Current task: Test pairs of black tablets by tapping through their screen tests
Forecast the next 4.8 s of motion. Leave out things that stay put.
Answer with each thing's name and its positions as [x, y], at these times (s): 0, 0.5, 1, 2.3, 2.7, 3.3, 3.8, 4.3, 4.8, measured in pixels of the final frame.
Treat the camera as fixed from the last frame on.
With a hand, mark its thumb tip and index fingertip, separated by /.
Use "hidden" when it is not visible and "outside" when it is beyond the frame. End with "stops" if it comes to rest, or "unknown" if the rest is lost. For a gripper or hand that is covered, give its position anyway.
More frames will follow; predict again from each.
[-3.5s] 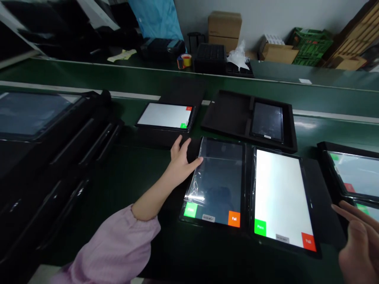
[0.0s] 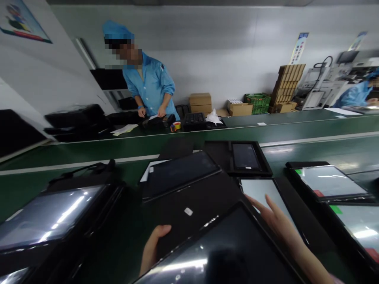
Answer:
black foam tray: hidden [213, 211] [236, 211] stops
black tablet with loose film: hidden [153, 205] [194, 215] [194, 215] [194, 217] [196, 220] [197, 223] [196, 217] [197, 219]
black tablet: hidden [279, 226] [282, 209] [282, 208] [276, 208] [266, 207] [265, 206] stops

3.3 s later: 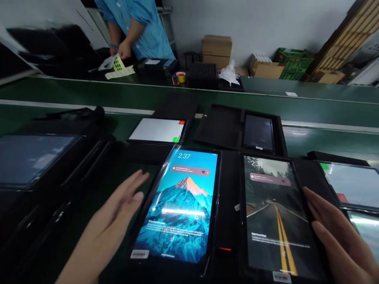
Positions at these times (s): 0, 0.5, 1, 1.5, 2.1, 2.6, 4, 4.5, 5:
left hand: [143, 185]/[143, 170] [168, 180]/[156, 161] [158, 176]/[151, 153] [154, 214]/[149, 184] [148, 224]/[144, 188] [146, 224]/[142, 189] [145, 220]/[140, 189] [144, 217]/[137, 187] [145, 217]/[136, 187]
right hand: [310, 224]/[309, 194] [305, 214]/[295, 190] unknown

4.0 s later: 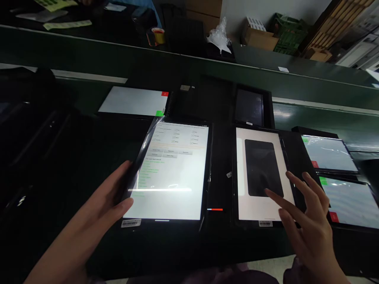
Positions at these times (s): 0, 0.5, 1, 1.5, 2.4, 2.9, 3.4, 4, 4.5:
right hand: [280, 207]/[266, 195] [289, 204]/[275, 192] [294, 202]/[280, 191] [295, 203]/[281, 191] [292, 199]/[279, 193] [288, 209]/[273, 210] [287, 210]/[272, 213] [284, 210]/[270, 210] [287, 219]/[268, 209]

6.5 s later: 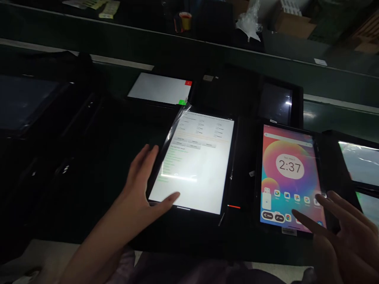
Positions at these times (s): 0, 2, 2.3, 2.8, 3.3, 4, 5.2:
left hand: [178, 181]/[152, 144] [159, 186]/[152, 149] [160, 182]/[153, 147] [145, 160]/[152, 142] [129, 155]/[148, 150] [174, 150]/[170, 127] [141, 132]/[153, 129]
right hand: [312, 227]/[297, 217] [300, 220]/[288, 213] [286, 221]/[269, 205] [224, 191]/[213, 175] [219, 159]/[213, 150] [190, 175]/[179, 162] [276, 196]/[254, 185]

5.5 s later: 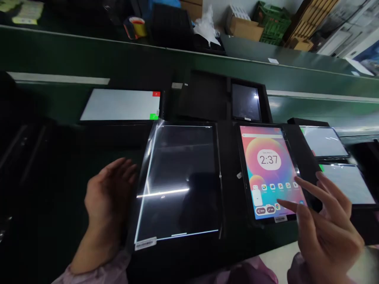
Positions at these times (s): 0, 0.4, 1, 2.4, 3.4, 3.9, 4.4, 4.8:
left hand: [111, 164]/[120, 162] [114, 167]/[119, 168] [115, 169]/[120, 169] [120, 170]/[125, 169] [117, 170]/[124, 167] [162, 138]/[162, 124] [160, 133]/[160, 121] [162, 135]/[163, 124]
right hand: [293, 202]/[277, 201] [293, 204]/[278, 199] [299, 206]/[295, 197] [303, 214]/[287, 220] [286, 213]/[269, 213] [298, 212]/[293, 210] [307, 208]/[306, 202] [302, 180]/[289, 171]

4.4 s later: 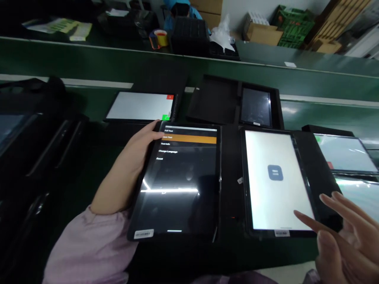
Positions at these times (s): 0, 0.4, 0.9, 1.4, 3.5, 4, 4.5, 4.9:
right hand: [314, 226]/[309, 218] [311, 194]/[296, 182] [302, 175]/[289, 164] [307, 175]/[295, 164] [328, 185]/[313, 170] [315, 185]/[300, 171] [306, 179]/[291, 166] [310, 181]/[295, 169]

